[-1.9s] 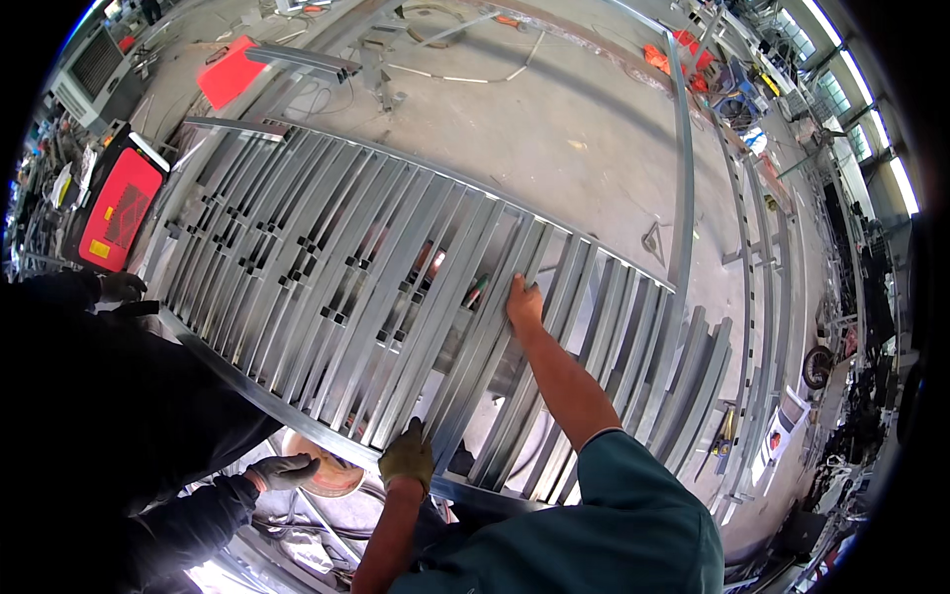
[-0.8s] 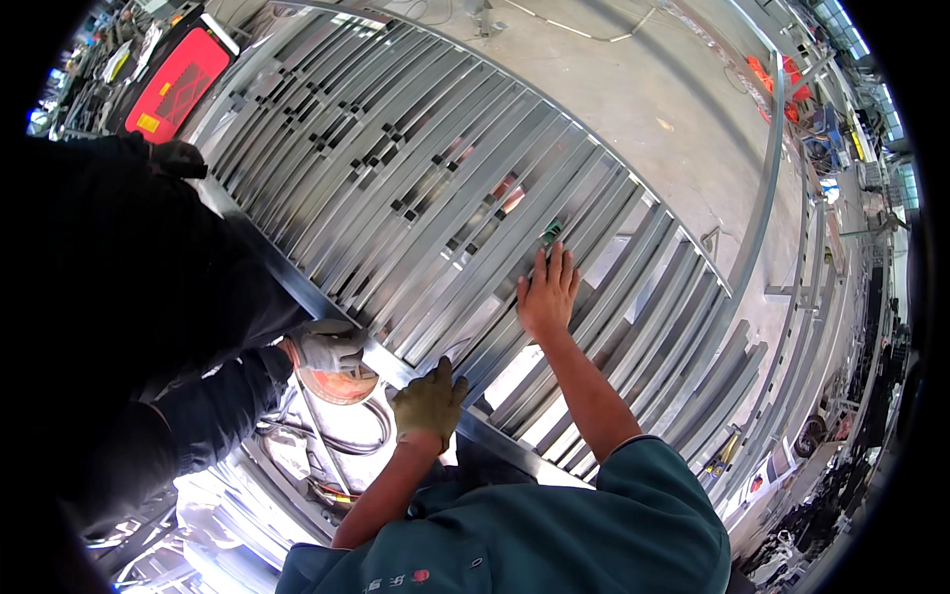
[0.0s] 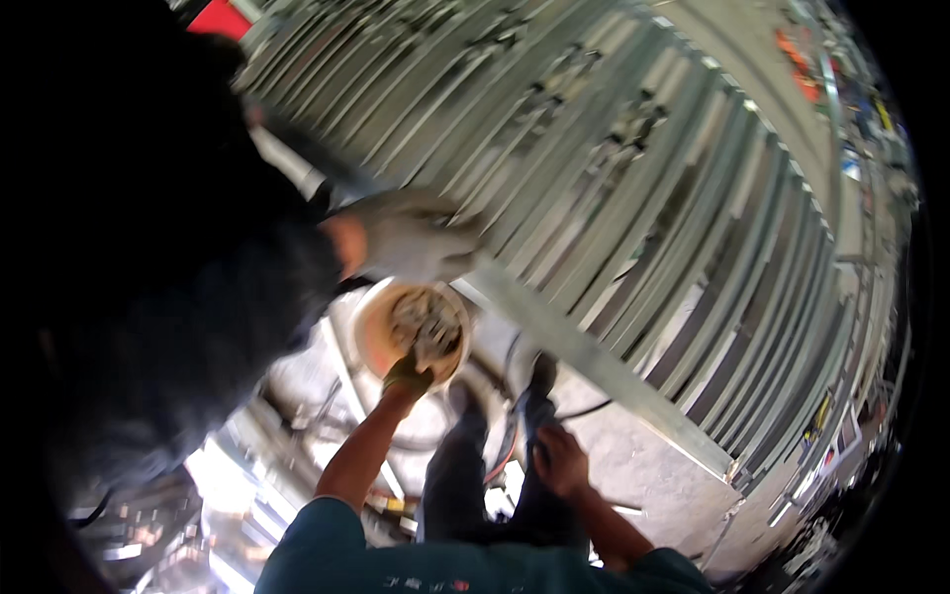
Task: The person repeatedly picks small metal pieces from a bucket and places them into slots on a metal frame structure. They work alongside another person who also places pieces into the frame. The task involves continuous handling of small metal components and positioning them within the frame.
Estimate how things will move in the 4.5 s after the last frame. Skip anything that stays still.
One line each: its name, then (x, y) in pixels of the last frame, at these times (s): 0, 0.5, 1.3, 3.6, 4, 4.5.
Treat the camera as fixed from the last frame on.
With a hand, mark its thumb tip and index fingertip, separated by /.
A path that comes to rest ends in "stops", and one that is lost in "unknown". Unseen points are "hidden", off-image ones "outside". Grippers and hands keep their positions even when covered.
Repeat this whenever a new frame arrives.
short square metal tube piece: hidden hidden hidden (489, 467) (739, 271) (692, 164)
left hand: (435, 370)/(417, 345) (445, 313)/(424, 294) (455, 321)/(442, 316) (496, 486)/(496, 450) (694, 323)/(681, 267) (693, 196)/(649, 162)
right hand: (536, 452)/(541, 432) (560, 417)/(575, 403) (561, 402)/(568, 387) (515, 474)/(522, 424) (725, 278)/(732, 251) (697, 175)/(690, 156)

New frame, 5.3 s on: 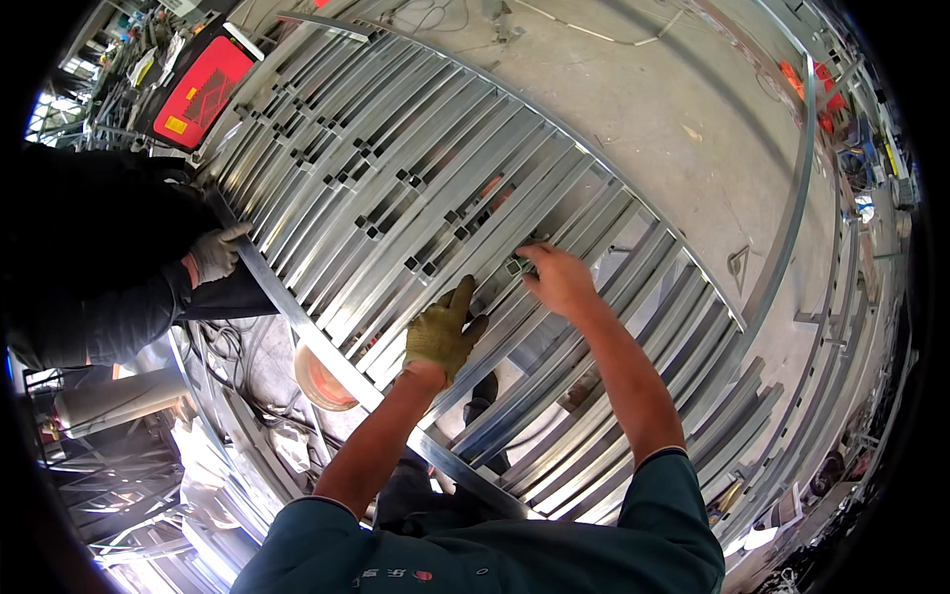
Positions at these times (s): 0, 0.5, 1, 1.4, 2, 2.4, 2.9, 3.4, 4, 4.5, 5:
long galvanized steel tube: (574, 336) (574, 336) (574, 336) (574, 336) (574, 336) (574, 336) (574, 336) (557, 322) (541, 320) stops
left hand: (482, 322)/(469, 282) (437, 372)/(424, 369) (427, 382)/(418, 369) (421, 387)/(413, 366) (412, 398)/(404, 377) (404, 403)/(392, 382) (393, 422)/(385, 406) (404, 429)/(396, 413) (373, 438)/(362, 418) (408, 389)/(407, 382) (406, 398)/(408, 387)
right hand: (530, 278)/(521, 256) (553, 256)/(550, 250) (552, 252)/(553, 246) (550, 247)/(551, 244) (547, 256)/(548, 245) (545, 254)/(548, 245) (549, 302)/(567, 282) (509, 336)/(551, 314) (510, 343)/(544, 327) (466, 374)/(475, 377) (466, 383)/(489, 384)

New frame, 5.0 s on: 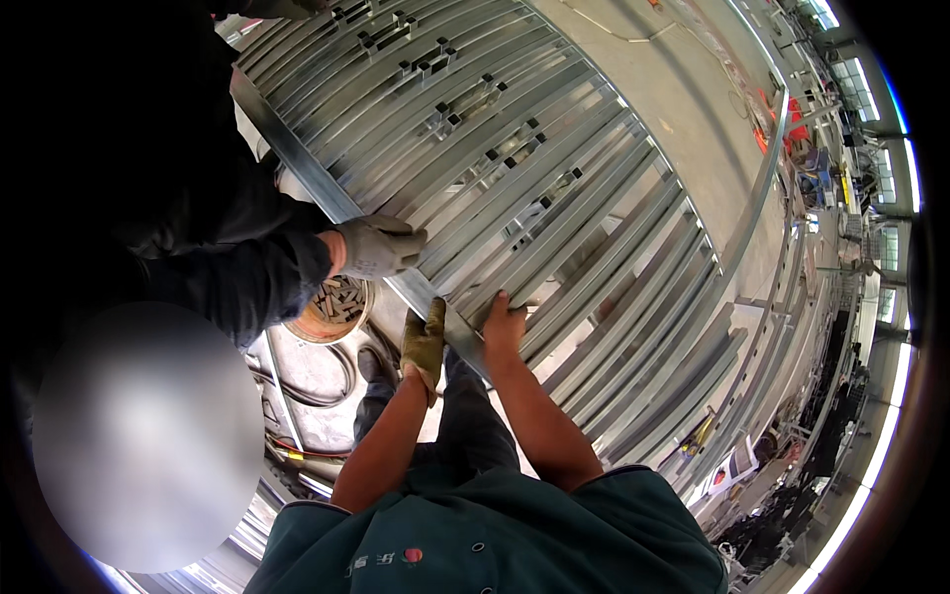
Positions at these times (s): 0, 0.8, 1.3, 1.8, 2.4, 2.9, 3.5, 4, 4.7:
handful of short metal tube pieces: hidden hidden hidden hidden hidden (328, 365) (476, 390) (604, 340) (590, 339)
left hand: (438, 307)/(429, 301) (366, 438)/(361, 438) (352, 433)/(351, 438) (350, 430)/(350, 434) (350, 432)/(351, 436) (304, 396)/(300, 377) (467, 400)/(468, 379) (587, 224)/(568, 207) (580, 186)/(565, 177)
right hand: (499, 293)/(512, 300) (333, 306)/(336, 281) (338, 295)/(340, 276) (338, 296)/(341, 279) (331, 297)/(337, 283) (329, 381)/(327, 352) (455, 429)/(462, 389) (598, 355)/(596, 334) (584, 350)/(586, 335)

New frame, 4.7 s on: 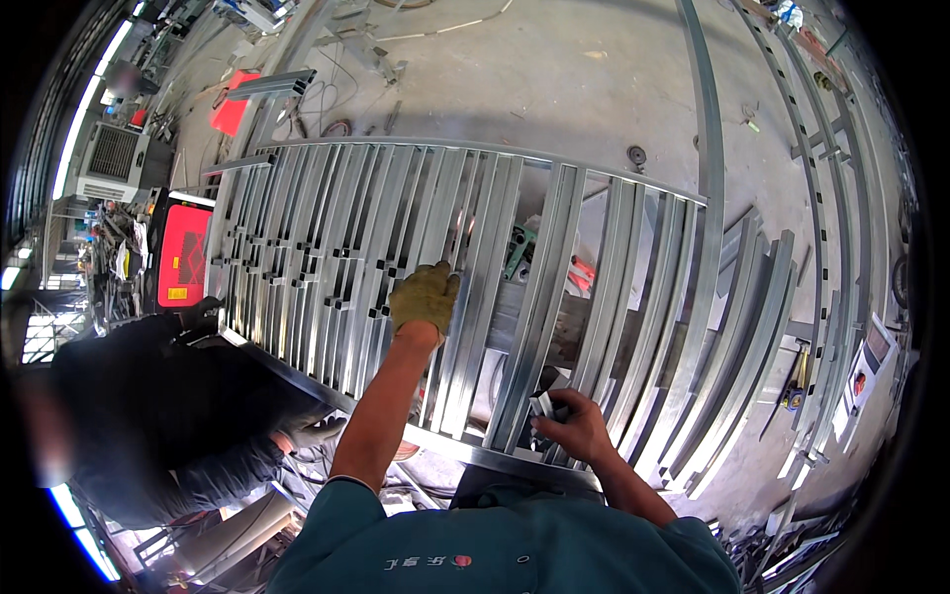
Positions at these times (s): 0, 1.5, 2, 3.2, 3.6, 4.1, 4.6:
handful of short metal tube pieces: (546, 405) (549, 396) (532, 395) (486, 377) (491, 378) (505, 378) (488, 368)
left hand: (456, 280)/(445, 276) (446, 287)/(435, 291) (445, 284)/(436, 285) (450, 333)/(435, 318) (444, 336)/(435, 319) (433, 369)/(427, 358) (487, 381)/(491, 359)
right hand: (535, 424)/(545, 401) (539, 415)/(547, 392) (521, 411)/(528, 386) (474, 392)/(485, 370) (479, 392)/(488, 372) (494, 399)/(501, 373) (489, 376)/(474, 351)

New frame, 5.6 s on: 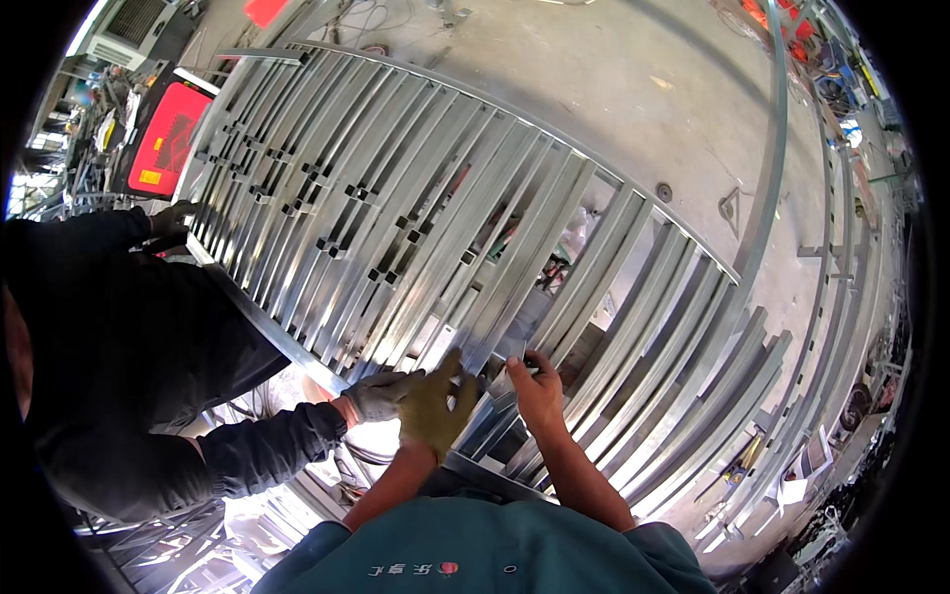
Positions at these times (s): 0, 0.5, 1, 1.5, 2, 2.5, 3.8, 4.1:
handful of short metal tube pieces: (527, 364) (531, 352) (570, 380) (569, 345) (562, 370) (519, 330) (523, 332) (513, 366)
left hand: (481, 384)/(463, 362) (516, 362)/(508, 357) (486, 421)/(481, 413) (476, 437)/(470, 417) (473, 446)/(463, 422) (451, 457)/(445, 439) (385, 510)/(377, 499) (389, 513)/(384, 502)
right hand: (508, 360)/(510, 359) (519, 353)/(530, 351) (559, 380)/(566, 373) (557, 350)/(571, 341) (551, 376)/(563, 349) (504, 341)/(522, 310) (521, 317)/(522, 314) (511, 362)/(514, 348)

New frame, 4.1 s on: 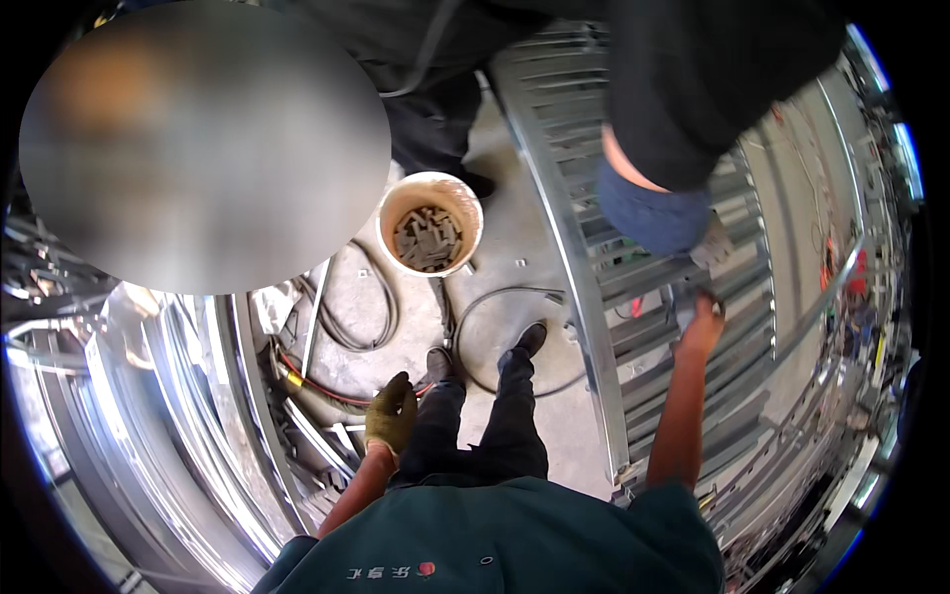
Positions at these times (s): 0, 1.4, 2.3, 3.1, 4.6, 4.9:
handful of short metal tube pieces: (687, 304) (508, 387) hidden hidden (692, 300) (680, 307)
long thin metal strip: hidden hidden (415, 506) (700, 287) (685, 280) (681, 285)
left hand: (409, 394)/(405, 379) (413, 428)/(402, 419) outside (604, 347)/(601, 318) (618, 322)/(628, 306) (622, 317)/(642, 285)
right hand: (696, 299)/(693, 294) (496, 398)/(499, 389) (430, 515)/(381, 489) (709, 275)/(691, 282) (701, 278)/(697, 286) (683, 283)/(678, 291)

